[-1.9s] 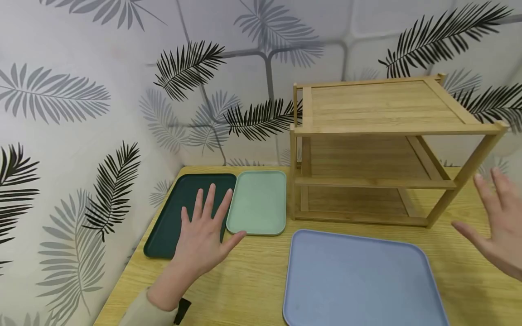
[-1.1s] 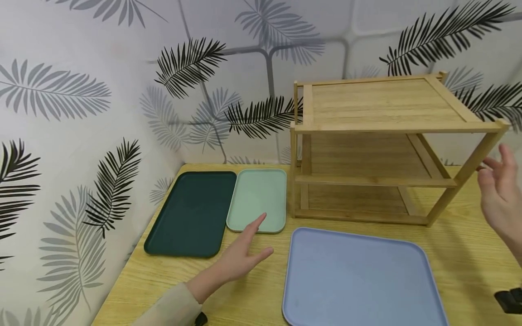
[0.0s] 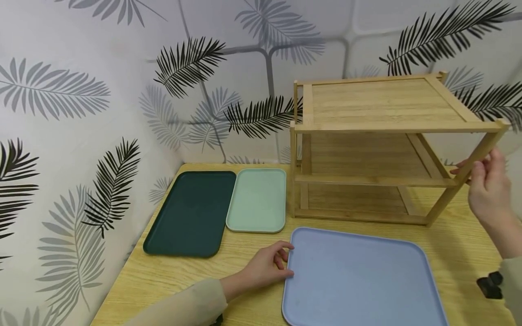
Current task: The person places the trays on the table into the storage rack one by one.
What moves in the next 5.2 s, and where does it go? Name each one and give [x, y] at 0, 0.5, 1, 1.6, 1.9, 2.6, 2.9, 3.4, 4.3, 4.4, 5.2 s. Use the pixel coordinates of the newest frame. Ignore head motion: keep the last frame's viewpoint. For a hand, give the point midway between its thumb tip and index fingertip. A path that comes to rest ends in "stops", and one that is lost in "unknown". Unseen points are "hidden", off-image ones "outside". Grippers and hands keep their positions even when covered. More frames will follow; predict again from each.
large blue tray: [360, 280] [359, 280] [355, 277] [348, 271] [339, 267] [314, 254] [302, 243] [302, 212] [320, 157] [323, 151] [335, 112]
left hand: [292, 253] [290, 253] [289, 249] [281, 249] [274, 249] [245, 234] [231, 223] [219, 198] [222, 156] [226, 150] [256, 116]

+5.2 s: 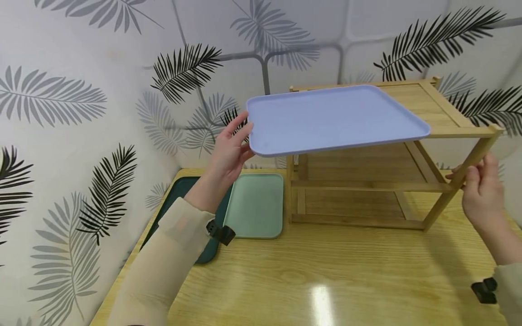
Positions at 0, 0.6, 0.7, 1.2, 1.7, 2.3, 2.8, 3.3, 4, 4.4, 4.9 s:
large blue tray: [329, 118] [339, 113] [339, 113] [341, 112] [365, 105] [372, 101] [374, 102] [378, 102] stops
left hand: [252, 121] [261, 120] [264, 128] [277, 145] [292, 130] [302, 129] [302, 131] [308, 131] [266, 188] [256, 227] [259, 245]

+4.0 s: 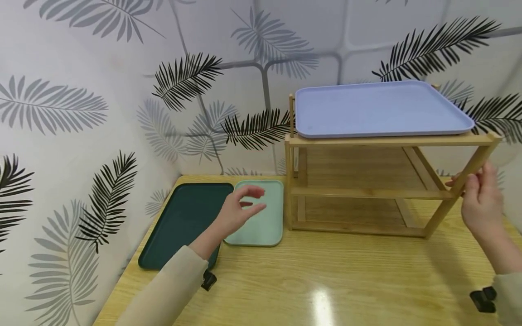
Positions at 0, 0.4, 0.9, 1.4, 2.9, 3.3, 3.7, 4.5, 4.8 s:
light green tray: [256, 213] [256, 213] [255, 222] [261, 241] [275, 269] [283, 273] [298, 268] [349, 230] [357, 212]
left hand: [266, 194] [256, 233] [259, 252] [271, 268] [247, 226] [245, 240] [249, 245] [287, 223] [299, 209]

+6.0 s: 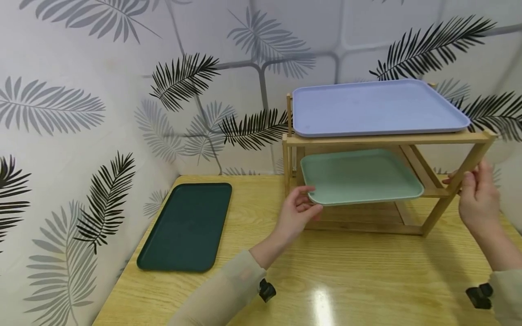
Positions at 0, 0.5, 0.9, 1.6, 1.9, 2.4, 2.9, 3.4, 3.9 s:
light green tray: [360, 176] [360, 164] stops
dark green tray: [186, 225] [186, 225] [186, 225] [186, 225] [186, 225] [188, 230] [215, 251] [232, 254] [234, 255]
left hand: [316, 195] [318, 183] [315, 189] [222, 240] [210, 249] [218, 261] [263, 275] [280, 260] [227, 201]

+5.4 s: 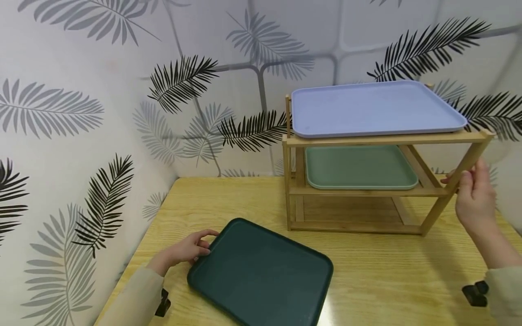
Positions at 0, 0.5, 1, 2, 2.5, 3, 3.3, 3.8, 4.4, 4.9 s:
dark green tray: [261, 276] [274, 284] [289, 286] [348, 267] [365, 253] [361, 230] [361, 230] [360, 218] [359, 213] [355, 207]
left hand: [221, 236] [221, 251] [229, 261] [277, 250] [296, 239] [300, 224] [308, 238] [310, 241] [308, 228] [310, 221]

